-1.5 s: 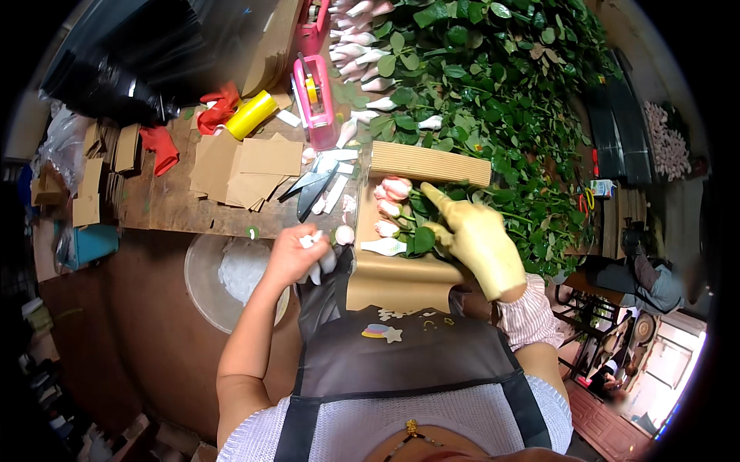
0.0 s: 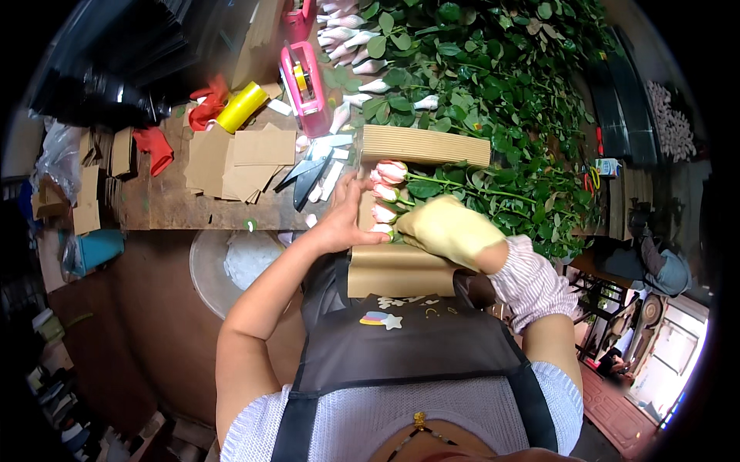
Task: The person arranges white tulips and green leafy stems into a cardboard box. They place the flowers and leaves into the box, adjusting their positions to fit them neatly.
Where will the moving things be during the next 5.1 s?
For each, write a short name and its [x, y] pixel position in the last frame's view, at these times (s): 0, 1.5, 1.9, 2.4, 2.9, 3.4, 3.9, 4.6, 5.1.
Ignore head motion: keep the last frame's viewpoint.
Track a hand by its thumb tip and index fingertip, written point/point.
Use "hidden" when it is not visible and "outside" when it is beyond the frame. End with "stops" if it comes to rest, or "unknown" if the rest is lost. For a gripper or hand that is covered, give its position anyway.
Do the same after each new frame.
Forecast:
corrugated cardboard wrap: [410, 214] [411, 215] [411, 215] [411, 215] [411, 215] [408, 230] [412, 199] [413, 199] [421, 190]
pink rose stem: [392, 170] [392, 170] [381, 184] [379, 183] [373, 182] [367, 171] hidden hidden hidden
left hand: [383, 240]/[369, 182] [386, 207]/[379, 197] [379, 203]/[362, 187] [381, 190]/[366, 176] [378, 188]/[360, 175] [373, 177]/[360, 161] [351, 175]/[350, 170] [407, 215]/[417, 176] [414, 214]/[425, 176]
right hand: [409, 230]/[411, 226] [411, 204]/[408, 185] [403, 191]/[406, 184] [406, 192]/[405, 184] [398, 192]/[392, 174] [458, 309]/[459, 296] [421, 221]/[430, 201] [359, 216]/[366, 203] [276, 144]/[278, 127]

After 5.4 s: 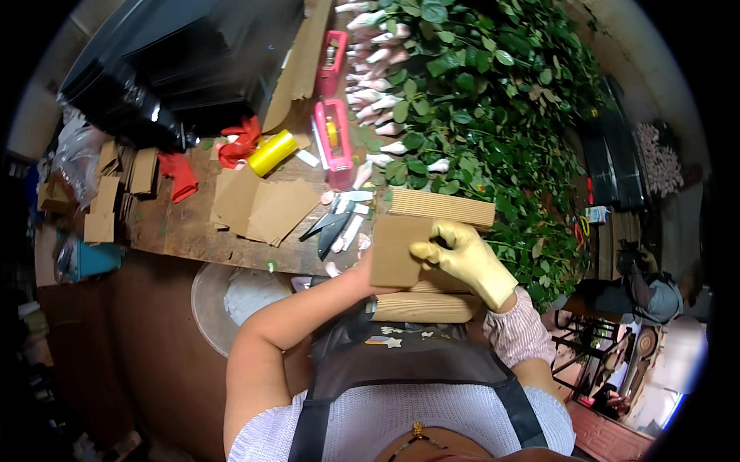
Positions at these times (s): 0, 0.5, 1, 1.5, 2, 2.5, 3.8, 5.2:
small cardboard square: [401, 251] [409, 255] [441, 242] stops
pink rose stem: hidden hidden [407, 147] [397, 218] [402, 285] stops
pink rose stem: hidden hidden hidden hidden [412, 148] [363, 149] [414, 272] [487, 256]
left hand: [419, 274]/[426, 251] [384, 267]/[394, 254] [388, 284]/[393, 271] [387, 289]/[390, 265] [388, 297]/[393, 276] [386, 295]/[389, 278] [384, 300]/[395, 268] [397, 279]/[404, 267]
right hand: [408, 247]/[413, 243] [416, 253]/[426, 260] [482, 134]/[479, 123] [527, 197]/[529, 193] [509, 258]/[512, 256] [527, 194]/[517, 176] [491, 162]/[490, 158] [475, 140]/[477, 136]

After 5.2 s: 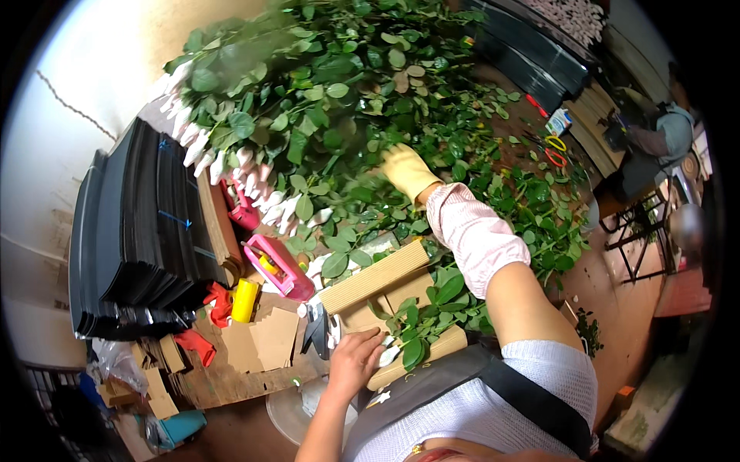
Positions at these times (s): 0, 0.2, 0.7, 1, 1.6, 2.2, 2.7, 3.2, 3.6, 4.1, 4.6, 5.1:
pink rose stem: [320, 216] [267, 282] [378, 342] stops
pink rose stem: hidden hidden [316, 268] [316, 268] [329, 363] [360, 319] stops
pink rose stem: hidden hidden hidden hidden hidden hidden [191, 139] [371, 305] [361, 298] [356, 311] [375, 294] [379, 289]
left hand: [385, 347]/[384, 335] [382, 347]/[377, 329] [384, 346]/[373, 317] [383, 348]/[371, 321] [373, 329]/[357, 313] [373, 339]/[372, 311] [375, 336]/[375, 309] [377, 326]/[364, 307] [377, 324]/[360, 305] [332, 325]/[339, 339] [361, 312]/[368, 318] [314, 336]/[323, 344]
right hand: [388, 170]/[388, 163] [404, 178]/[387, 178] [481, 283]/[477, 279] [414, 202]/[404, 196] [464, 233]/[444, 236] [383, 121]/[367, 101] [395, 96]/[401, 93] [543, 220]/[534, 202] [388, 303]/[391, 288] [388, 295]/[395, 289] [394, 296]/[400, 284] [396, 292]/[403, 281]

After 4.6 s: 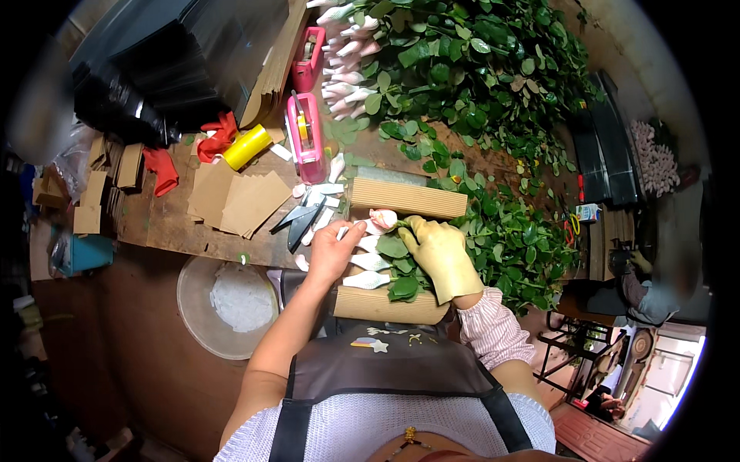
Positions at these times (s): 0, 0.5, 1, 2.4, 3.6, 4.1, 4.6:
pink rose stem: [383, 219] [389, 217] [384, 223] [373, 220] [394, 223] [416, 248] [586, 286]
left hand: [364, 226]/[363, 236] [305, 220]/[309, 233] [361, 239]/[358, 241] [355, 286]/[342, 287] [365, 249]/[357, 229] [407, 279]/[407, 261] [384, 263]/[396, 223]
right hand: [402, 232]/[411, 225] [406, 229]/[416, 224] [396, 247]/[410, 229] [393, 283]/[409, 223] [411, 233]/[409, 213] [423, 255]/[424, 234] [598, 300]/[608, 282]

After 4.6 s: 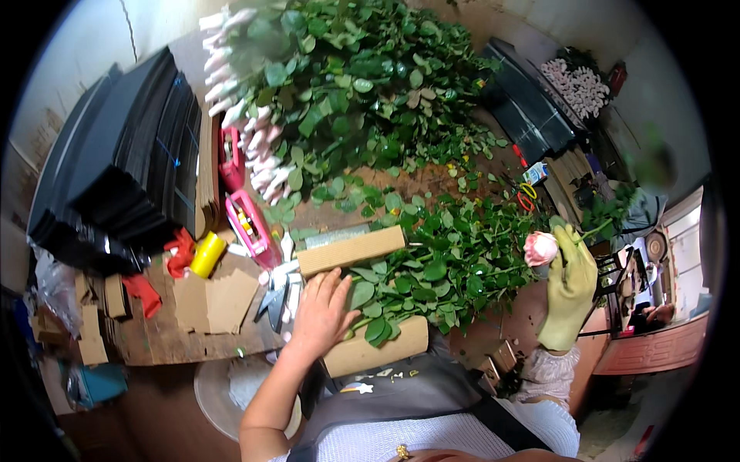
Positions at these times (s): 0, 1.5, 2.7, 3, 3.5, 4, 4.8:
bunch of leafy roses: hidden [326, 88] [359, 211] [359, 211] hidden hidden hidden
bunch of leafy roses: hidden hidden [329, 50] [341, 116] [363, 187] [359, 194] [359, 194]
left hand: [355, 314]/[347, 277] [344, 311]/[335, 294] [345, 319]/[333, 291] [347, 309]/[332, 291] [343, 330]/[330, 294] [344, 325]/[333, 289] [317, 286]/[308, 267]
right hand: [564, 250]/[564, 230] [336, 97]/[334, 93] [356, 36]/[352, 35] [384, 126]/[376, 117] [374, 189]/[375, 187] [391, 155]/[388, 152] [496, 148]/[488, 132]

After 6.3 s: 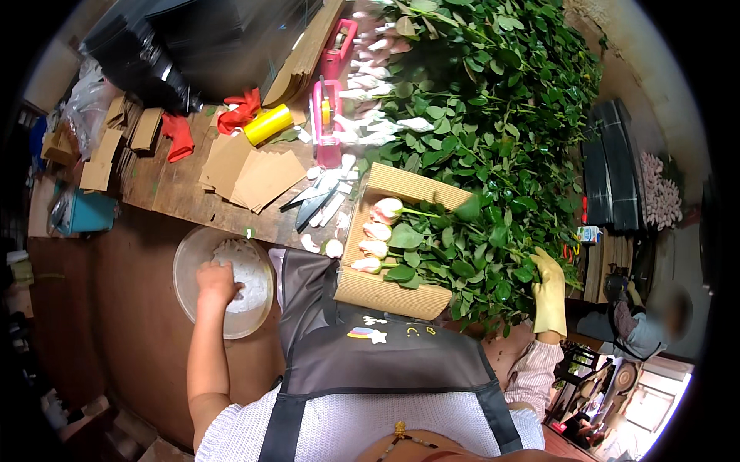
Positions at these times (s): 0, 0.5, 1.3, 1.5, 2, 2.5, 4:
left hand: [240, 279]/[225, 270] [356, 232]/[363, 214] [375, 281]/[373, 216] [370, 280]/[367, 215] [374, 260]/[369, 218] [379, 245]/[374, 230] [378, 234]/[369, 214]
right hand: [535, 279]/[533, 256] [404, 276]/[405, 264] [396, 273]/[397, 272] [401, 262]/[407, 259] [400, 266]/[399, 254] [399, 256]/[400, 246] [402, 233]/[397, 208]

